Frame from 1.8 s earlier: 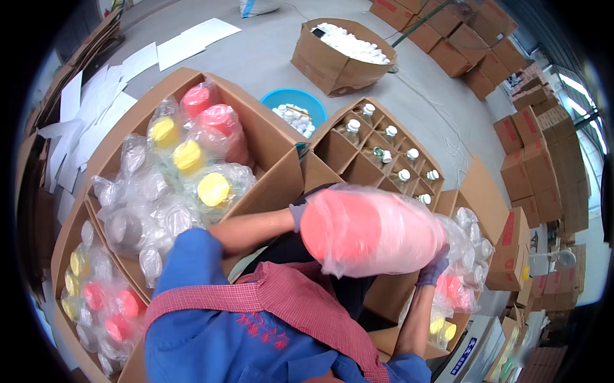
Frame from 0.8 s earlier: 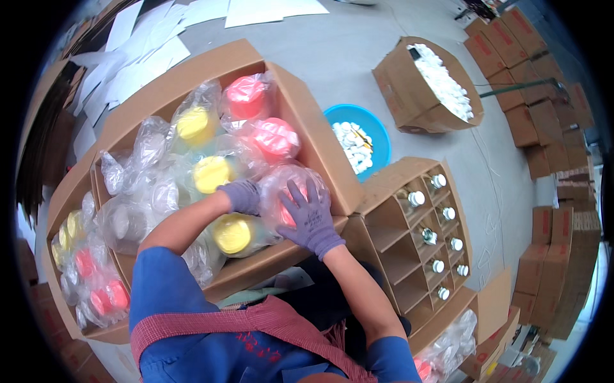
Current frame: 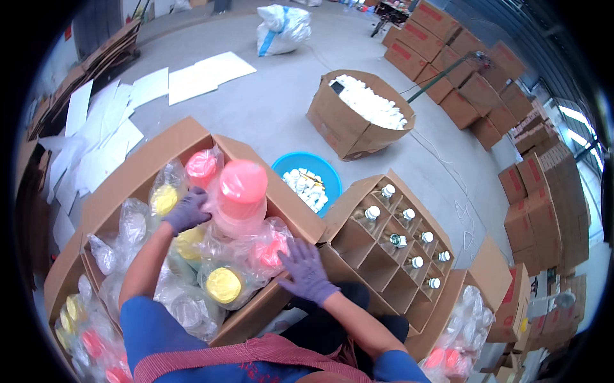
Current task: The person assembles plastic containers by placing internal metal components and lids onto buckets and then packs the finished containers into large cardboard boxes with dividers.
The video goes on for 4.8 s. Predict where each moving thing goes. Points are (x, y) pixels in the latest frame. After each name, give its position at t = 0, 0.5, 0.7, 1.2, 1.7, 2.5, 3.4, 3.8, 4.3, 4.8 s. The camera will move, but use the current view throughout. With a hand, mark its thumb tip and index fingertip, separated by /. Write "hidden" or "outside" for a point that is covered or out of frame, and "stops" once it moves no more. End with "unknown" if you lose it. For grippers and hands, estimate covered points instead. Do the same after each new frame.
pink thermos shell in plastic bag: (238, 196) (408, 272) (397, 316) (380, 326) (385, 320) (385, 316) (385, 316) (382, 322) (412, 319) (412, 319)
round coral lid with black center: hidden hidden (460, 276) (421, 288) (424, 294) (440, 263) (450, 289) (455, 302) (411, 265) (490, 235)
silver vacuum flask liner: (367, 217) (367, 217) (367, 217) (367, 217) (367, 217) (367, 217) (509, 245) (453, 292) (443, 301) (443, 301)
left hand: (210, 216)/(209, 202) (343, 318)/(358, 292) (392, 308)/(402, 275) (404, 290)/(412, 273) (419, 290)/(433, 259) (432, 219)/(434, 220) (489, 300)/(515, 284) (462, 281)/(464, 274) (470, 259)/(463, 259) (475, 287)/(506, 266)
right hand: (280, 277)/(283, 250) (447, 270)/(426, 246) (483, 281)/(468, 267) (449, 302)/(440, 292) (422, 326)/(417, 317) (470, 270)/(456, 255) (505, 251)/(489, 227) (445, 314)/(445, 287) (406, 267)/(412, 255) (506, 261)/(495, 236)

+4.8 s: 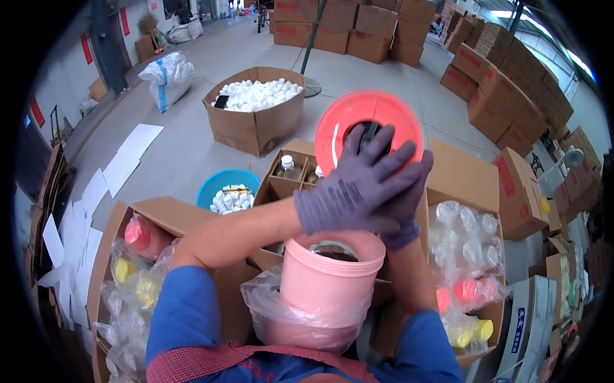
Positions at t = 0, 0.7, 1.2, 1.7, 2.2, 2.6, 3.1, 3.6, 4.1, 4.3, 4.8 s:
pink thermos shell in plastic bag: (324, 292) (324, 292) (324, 292) (318, 309) (312, 296) (320, 302) (320, 307) (321, 381) (346, 359) (322, 342) (219, 293)
round coral lid with black center: (369, 139) (384, 114) (347, 180) (343, 241) (333, 242) (341, 243) (345, 257) (384, 382) (400, 346) (368, 303) hidden
left hand: (388, 214)/(412, 163) (393, 142)/(387, 116) (338, 218)/(360, 188) (324, 302)/(332, 254) (300, 222)/(306, 213) (311, 244)/(332, 213) (323, 260)/(329, 257) outside (331, 358)/(336, 328) (401, 336)/(427, 278) (208, 313)/(199, 292)
right hand: (425, 156)/(382, 136) (387, 147)/(405, 110) (405, 186)/(368, 190) (360, 284)/(372, 232) (378, 264)/(366, 234) (403, 221)/(352, 213) (370, 246)/(347, 236) (404, 374)/(372, 371) (415, 350)/(406, 313) (397, 322)/(401, 303) (274, 243)/(275, 218)

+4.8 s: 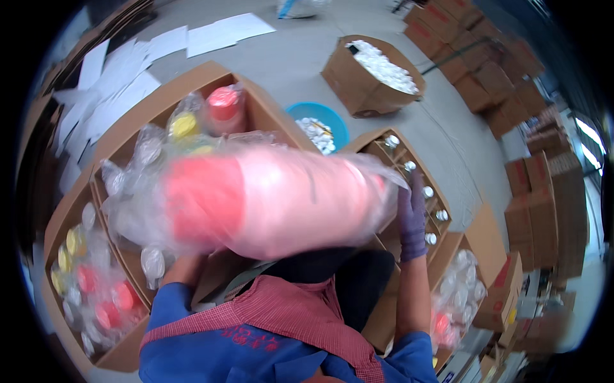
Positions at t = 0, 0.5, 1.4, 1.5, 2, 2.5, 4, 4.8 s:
pink thermos shell in plastic bag: (273, 203) (222, 127) (240, 163) (239, 161) (242, 139) (246, 142) (244, 131) (244, 131)
pink thermos shell in plastic bag: (225, 107) (225, 107) (225, 107) (225, 107) (225, 107) (224, 111) (393, 265) (405, 255)
round coral lid with black center: hidden hidden hidden hidden hidden hidden (448, 243) (437, 216)
left hand: (263, 216)/(268, 193) (210, 174)/(209, 160) (202, 127)/(201, 125) (206, 127)/(204, 125) (215, 95)/(219, 99) (204, 115)/(200, 112) (443, 222)/(442, 226) (444, 176)/(446, 174)
right hand: (402, 199)/(412, 183) (302, 217)/(292, 190) (353, 212)/(357, 197) (329, 182)/(332, 163) (258, 170)/(249, 141) (256, 168)/(253, 140) (466, 262)/(442, 253) (468, 232)/(453, 216)

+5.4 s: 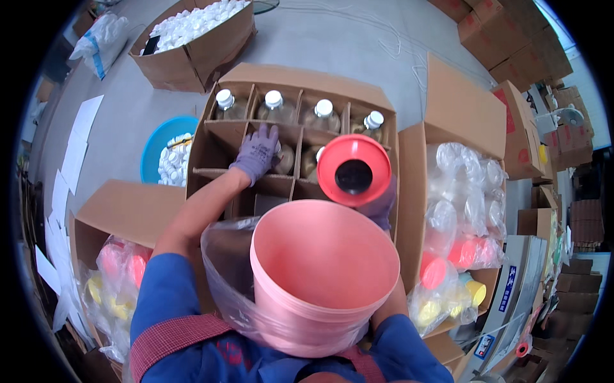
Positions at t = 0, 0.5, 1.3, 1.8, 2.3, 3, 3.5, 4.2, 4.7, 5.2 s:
pink thermos shell in plastic bag: (317, 287) (317, 287) (275, 337) (279, 331) (279, 331) (281, 347) (268, 343) (269, 331) (275, 341) (278, 333)
round coral lid with black center: (354, 171) (357, 181) (368, 250) (340, 173) (347, 168) (291, 317) (259, 329) (248, 312) (258, 301) (264, 323)
silver vacuum flask liner: (279, 158) (286, 162) (265, 362) (276, 300) (276, 300) hidden hidden hidden hidden hidden
left hand: (276, 154)/(275, 132) (283, 162)/(281, 141) (151, 307)/(258, 170) (260, 251)/(288, 184) (280, 258)/(317, 180) outside/(265, 339) (230, 348)/(223, 334) (159, 319)/(210, 292) (199, 233)/(230, 261) (208, 316)/(221, 309)
right hand: (385, 174)/(373, 165) (387, 183)/(377, 176) (343, 278)/(322, 221) (321, 176)/(327, 154) (400, 172)/(350, 138) (361, 254)/(291, 259) (282, 363)/(310, 334) (301, 348)/(294, 314) (332, 364)/(303, 326) (286, 353)/(300, 336)

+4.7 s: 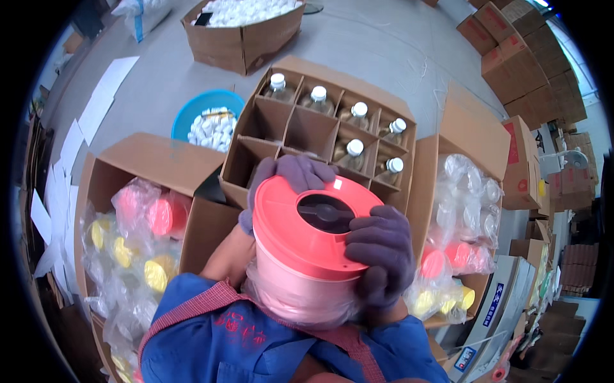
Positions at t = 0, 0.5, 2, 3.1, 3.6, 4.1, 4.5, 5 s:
pink thermos shell in plastic bag: (305, 282) (313, 270) (339, 250) (118, 180) (110, 182) stops
white thermos shell in plastic bag: (442, 214) (442, 214) (442, 214) (442, 214) (442, 214) (440, 216) (426, 215) (433, 216)
round coral lid with black center: (321, 218) (337, 224) (411, 194) hidden hidden hidden hidden hidden
left hand: (268, 165)/(294, 191) (287, 215)/(297, 212) (277, 274)/(279, 224) (129, 217)/(124, 213) (84, 188)/(74, 177) (303, 237)/(309, 220) (296, 226)/(298, 211) (297, 230)/(300, 214)
right hand: (390, 259)/(363, 234) (342, 263)/(367, 234) (450, 240)/(437, 223) (323, 219)/(332, 205) (464, 243)/(460, 243) (447, 216)/(448, 206) (415, 240)/(413, 239) (418, 197)/(418, 197)

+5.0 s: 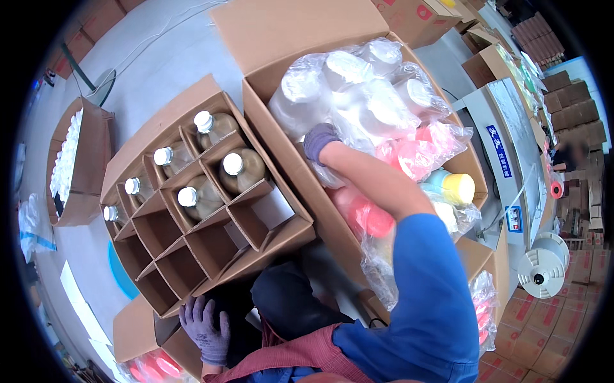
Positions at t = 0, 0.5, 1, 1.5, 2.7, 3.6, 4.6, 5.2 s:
white thermos shell in plastic bag: (331, 158) (380, 158) (371, 139) (463, 162) outside (187, 362) outside (220, 378)
round beige lid: hidden hidden hidden hidden (181, 352) (144, 310) hidden (162, 269)
silver vacuum flask liner: (200, 197) (200, 197) (200, 197) (200, 197) (200, 197) hidden (57, 283) (187, 318)
left hand: (222, 317)/(210, 305) (218, 323)/(206, 313) (221, 322)/(209, 315) (211, 319)/(202, 308) (160, 377)/(155, 348) (117, 346)/(123, 285) outside (184, 360)/(172, 327)
right hand: (308, 146)/(310, 142) (330, 125)/(327, 124) (319, 118)/(318, 121) (340, 119)/(339, 121) (192, 349)/(187, 343) (167, 285)/(153, 265) (50, 184)/(49, 203) (184, 273)/(167, 229)

